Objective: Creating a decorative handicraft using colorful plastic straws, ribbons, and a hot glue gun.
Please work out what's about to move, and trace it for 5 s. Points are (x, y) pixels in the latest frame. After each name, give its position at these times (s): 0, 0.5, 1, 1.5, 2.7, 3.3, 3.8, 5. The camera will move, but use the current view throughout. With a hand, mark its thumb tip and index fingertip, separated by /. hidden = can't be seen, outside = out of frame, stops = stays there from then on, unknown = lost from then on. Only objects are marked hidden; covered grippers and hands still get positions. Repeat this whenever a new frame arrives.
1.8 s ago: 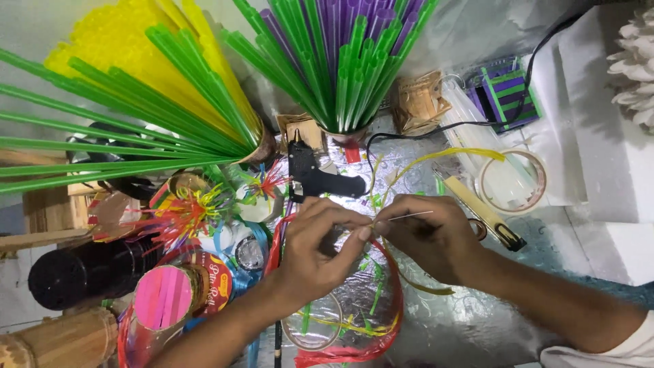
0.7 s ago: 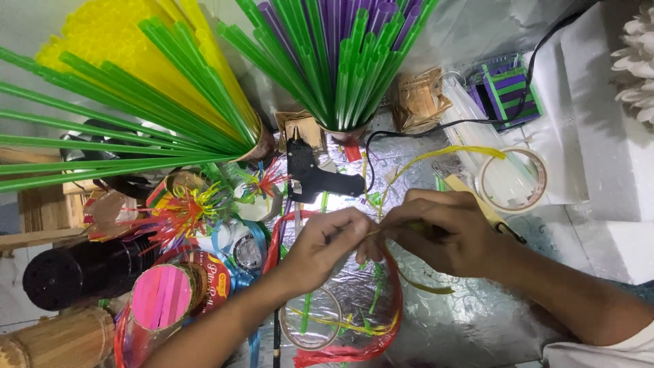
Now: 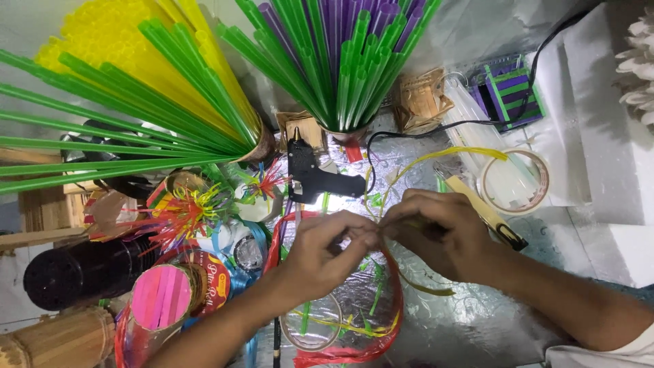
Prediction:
thin yellow-wrapped stick: (388, 224) (382, 225) (384, 222) (388, 223) (432, 181) (391, 231) (396, 219) (383, 224)
left hand: (375, 238)/(381, 235) (369, 241)/(364, 247) (366, 233)/(361, 240) (371, 232)/(378, 249) (405, 306)/(425, 312) (375, 244)/(377, 247) (373, 241)/(370, 238) (372, 235)/(370, 237)
right hand: (383, 229)/(380, 225) (380, 231)/(373, 226) (382, 226)/(378, 222) (384, 226)/(378, 222) (420, 193)/(420, 192) (389, 242)/(384, 234) (385, 231)/(381, 230) (384, 233)/(381, 228)

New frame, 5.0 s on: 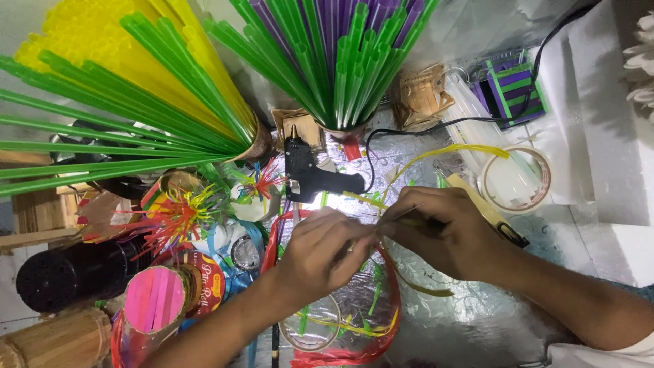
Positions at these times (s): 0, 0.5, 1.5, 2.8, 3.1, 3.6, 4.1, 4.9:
thin yellow-wrapped stick: (382, 224) (391, 218) (383, 226) (383, 221) (373, 225) (364, 224) (355, 237) (360, 216)
left hand: (371, 235)/(369, 237) (365, 232)/(373, 234) (371, 237)/(374, 237) (370, 236)/(375, 239) (368, 234)/(372, 223) (367, 226)/(370, 217) (367, 229)/(367, 231) (351, 218)/(361, 213)
right hand: (383, 233)/(380, 228) (387, 229)/(382, 227) (384, 234)/(380, 231) (381, 225)/(376, 222) (383, 221)/(376, 222) (385, 220)/(370, 218) stops

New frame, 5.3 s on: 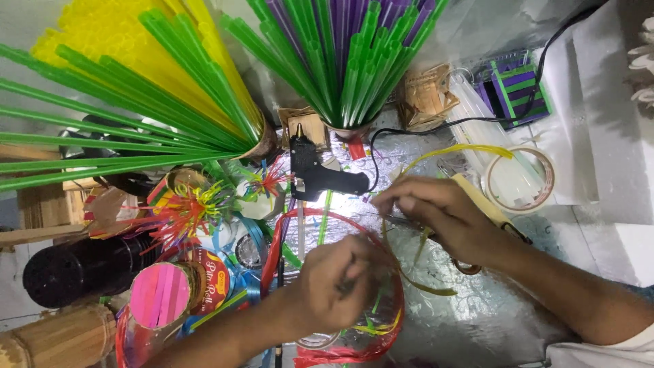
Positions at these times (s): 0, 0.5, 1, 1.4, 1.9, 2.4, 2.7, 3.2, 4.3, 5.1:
black hot glue gun: (317, 176) (312, 175) (400, 195) (576, 184) (434, 229) (451, 239) (449, 246) (434, 229) (446, 230) (435, 232)
thin yellow-wrapped stick: (349, 270) hidden hidden hidden (365, 229) (365, 228) (367, 229) (364, 228) (363, 230) (343, 217)
yellow plastic ribbon strip: hidden (419, 289) (420, 296) (427, 262) (408, 275) (408, 271) (408, 273) (403, 272) (368, 303) (290, 313)
left hand: (368, 261)/(372, 274) (409, 319)/(420, 316) outside (367, 244)/(380, 243) (356, 231)/(374, 230) (369, 229)/(378, 235) (383, 236)/(379, 238) (375, 235)/(359, 243) (378, 233)/(368, 240) (358, 217)/(352, 228)
right hand: (402, 200)/(372, 205) (336, 193)/(324, 157) (392, 217)/(416, 178) (533, 213)/(524, 153) (417, 239)/(412, 211) (412, 228)/(417, 211) (418, 246)/(421, 216) (411, 234)/(416, 212) (405, 225)/(426, 242) (412, 233)/(415, 220)

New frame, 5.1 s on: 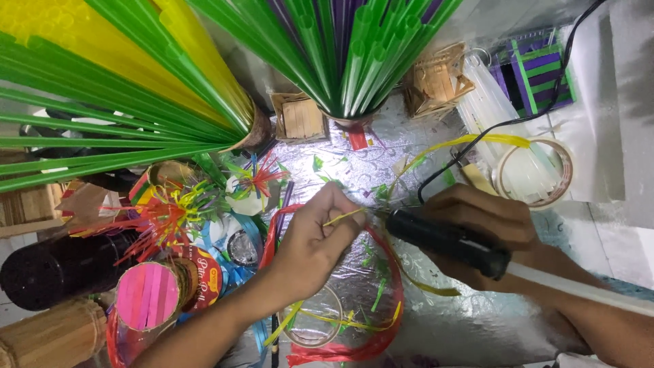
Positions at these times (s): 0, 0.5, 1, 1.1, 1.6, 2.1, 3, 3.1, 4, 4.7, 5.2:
black hot glue gun: (447, 240) (437, 236) (434, 234) (433, 234) (436, 233) (435, 234) (441, 231) (450, 236) (317, 174) (310, 164) (309, 154)
thin yellow-wrapped stick: (344, 216) (343, 215) (345, 215) (345, 215) (344, 215) (345, 214) (342, 214) (343, 213) (309, 251) (315, 240) (319, 236)
yellow plastic ribbon strip: (287, 320) (290, 323) (291, 322) (291, 322) (291, 322) (291, 322) (291, 322) (291, 322) (307, 341) (302, 336) (306, 332)
left hand: (360, 216)/(353, 229) (358, 213)/(351, 225) (360, 213)/(353, 225) (361, 213)/(353, 226) (361, 213)/(352, 225) (361, 213)/(354, 224) (358, 213)/(351, 223) (358, 211)/(351, 223) (326, 252)/(314, 258) (330, 242)/(323, 248) (334, 236)/(325, 242)
right hand: (419, 237)/(422, 222) (421, 236)/(426, 233) (419, 229)/(419, 230) (417, 228)/(424, 232) (417, 230)/(429, 233) (419, 229)/(428, 232) (422, 224)/(432, 229) (429, 219)/(434, 227) (337, 192)/(335, 164) (329, 178)/(326, 161) (343, 154)/(327, 149)

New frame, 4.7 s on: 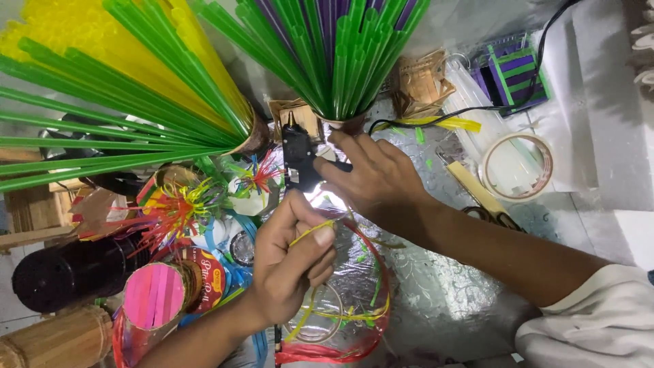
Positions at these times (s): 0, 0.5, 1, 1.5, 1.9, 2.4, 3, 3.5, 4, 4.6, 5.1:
thin yellow-wrapped stick: (313, 230) (316, 228) (330, 225) (339, 219) (340, 213) (345, 208) (347, 210) (343, 208) (333, 210) (361, 240) (345, 242)
yellow plastic ribbon strip: (304, 319) (307, 316) (313, 315) (333, 303) (335, 297) (332, 307) (337, 307) (370, 274) (372, 215) (345, 224) (399, 156)
left hand: (326, 232)/(321, 238) (331, 227)/(323, 233) (345, 223)/(335, 232) (353, 219)/(345, 225) (346, 219)/(343, 224) (339, 221)/(344, 221) (342, 219)/(344, 220) (341, 215)/(345, 215) (342, 210)/(345, 203) (360, 256)/(355, 260) (354, 242)/(355, 245)
right hand: (326, 178)/(322, 161) (338, 154)/(322, 150) (329, 180)/(324, 154) (361, 239)/(342, 204) (357, 225)/(349, 211) (352, 215)/(350, 207) (356, 217)/(356, 217) (363, 217)/(360, 217) (388, 234)/(394, 235) (416, 201)/(389, 189) (386, 204)/(387, 192)

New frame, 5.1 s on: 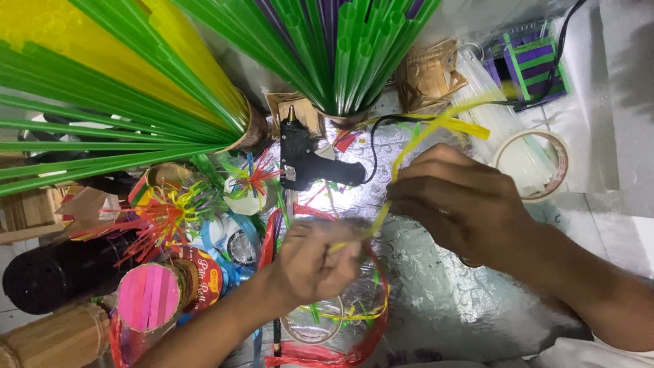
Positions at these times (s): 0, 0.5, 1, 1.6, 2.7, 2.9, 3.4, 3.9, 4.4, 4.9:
thin yellow-wrapped stick: (344, 244) (331, 223) (358, 231) (348, 250) (371, 241) (368, 243) (336, 219) (371, 232) (345, 240) (367, 232)
yellow plastic ribbon strip: (404, 155) (393, 232) (409, 207) (397, 193) (391, 227) (387, 215) (386, 223) (407, 244) (394, 169) (397, 225)
left hand: (355, 245)/(356, 248) (342, 228)/(343, 218) (363, 233)/(368, 219) (353, 251)/(358, 248) (363, 244)/(371, 235) (357, 250)/(366, 244) (343, 226)/(344, 214) (358, 237)/(367, 238) (351, 245)/(349, 235) (355, 233)/(345, 251)
right hand: (389, 207)/(390, 195) (404, 255)/(403, 241) (423, 217)/(407, 206) (400, 196)/(394, 180) (420, 206)/(396, 205) (410, 208)/(384, 197) (403, 248)/(409, 234) (416, 246)/(401, 246) (399, 225)/(394, 214) (417, 257)/(407, 254)

